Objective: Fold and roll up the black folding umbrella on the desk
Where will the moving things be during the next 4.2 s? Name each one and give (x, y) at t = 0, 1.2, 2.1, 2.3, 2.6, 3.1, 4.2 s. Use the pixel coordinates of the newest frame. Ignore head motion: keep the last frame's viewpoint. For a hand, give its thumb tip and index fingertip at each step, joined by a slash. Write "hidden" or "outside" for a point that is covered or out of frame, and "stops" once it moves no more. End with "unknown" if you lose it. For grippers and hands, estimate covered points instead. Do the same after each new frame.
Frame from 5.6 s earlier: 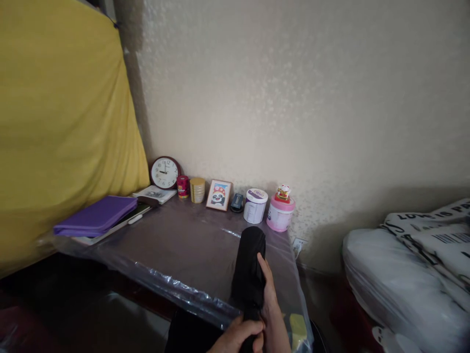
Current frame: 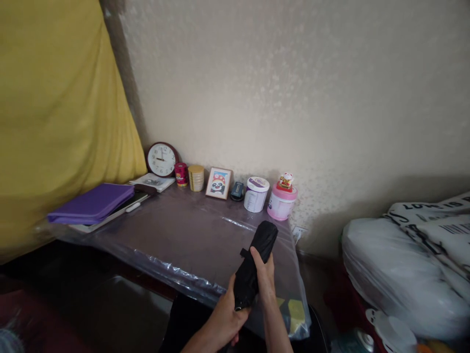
black folding umbrella: (254, 264) (245, 260) stops
left hand: (247, 305)/(239, 272) (229, 294)/(232, 262) (226, 292)/(235, 263) (226, 293)/(235, 263) (227, 294)/(232, 261) (226, 300)/(228, 265) (226, 293)/(228, 264)
right hand: (254, 249)/(259, 245) (253, 260)/(249, 257) (248, 256)/(243, 258) (246, 255)/(242, 254) (246, 253)/(242, 256) (257, 251)/(253, 248) (265, 257)/(261, 255)

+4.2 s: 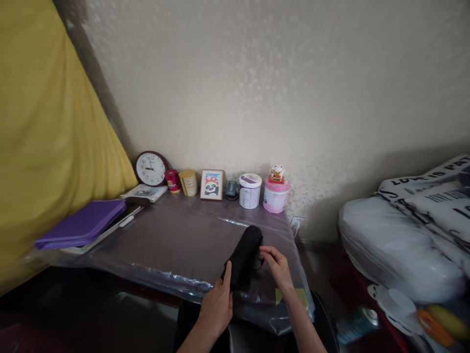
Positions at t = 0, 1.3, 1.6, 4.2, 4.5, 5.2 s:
black folding umbrella: (244, 257) (236, 257) (239, 253) (249, 256) (257, 259) (254, 265)
left hand: (229, 292)/(228, 263) (214, 286)/(216, 253) (223, 271)/(225, 267) (243, 283)/(239, 268) (241, 287)/(241, 268) (238, 292)/(234, 262)
right hand: (263, 251)/(259, 249) (272, 260)/(268, 258) (277, 261)/(272, 257) unknown

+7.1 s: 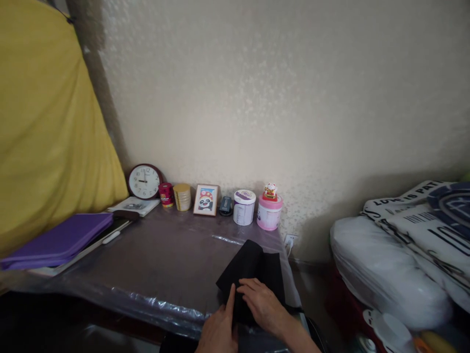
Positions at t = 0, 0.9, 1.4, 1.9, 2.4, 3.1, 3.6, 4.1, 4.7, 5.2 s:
right hand: (247, 296)/(235, 292) (242, 251)/(241, 251) (276, 257)/(280, 249) (269, 273)/(268, 266) (242, 258)/(245, 248) (235, 260)/(241, 252) (231, 266)/(230, 262) (238, 283)/(229, 283) (240, 253)/(235, 252) (219, 281)/(220, 286)

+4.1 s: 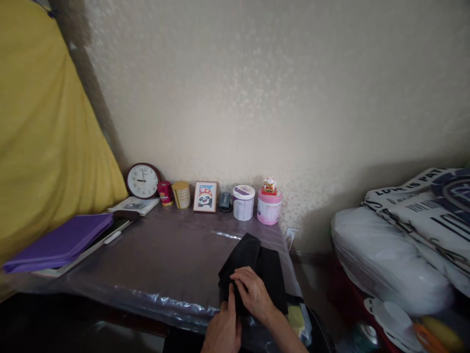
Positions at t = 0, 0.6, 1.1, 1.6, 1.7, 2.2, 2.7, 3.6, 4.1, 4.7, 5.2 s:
right hand: (238, 278)/(229, 278) (240, 248)/(236, 247) (220, 276)/(222, 281) (273, 265)/(270, 260) (282, 270)/(281, 267) (282, 268)/(277, 270) (275, 260)/(272, 262) (240, 245)/(242, 240) (237, 246)/(240, 241) (238, 277)/(230, 272) (243, 241)/(242, 233)

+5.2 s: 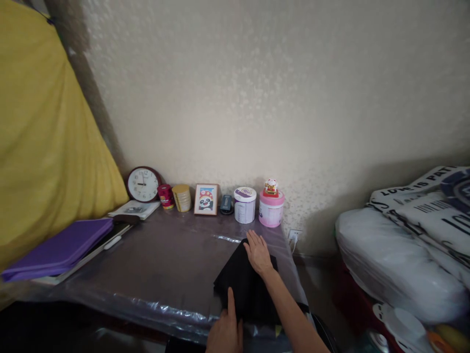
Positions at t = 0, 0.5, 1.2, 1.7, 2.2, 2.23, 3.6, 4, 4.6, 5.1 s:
left hand: (235, 319)/(229, 289) (236, 318)/(234, 297) (235, 310)/(225, 287) (233, 308)/(224, 286) (233, 309)/(223, 286) (232, 309)/(223, 287) (233, 313)/(224, 288) (233, 314)/(223, 289) stops
right hand: (245, 245)/(243, 236) (228, 286)/(222, 296) (270, 278)/(265, 271) (258, 270)/(254, 260) (283, 284)/(279, 279) (283, 282)/(279, 277) (249, 245)/(247, 246) (239, 248)/(241, 245) (236, 253)/(235, 248) (237, 267)/(232, 261)

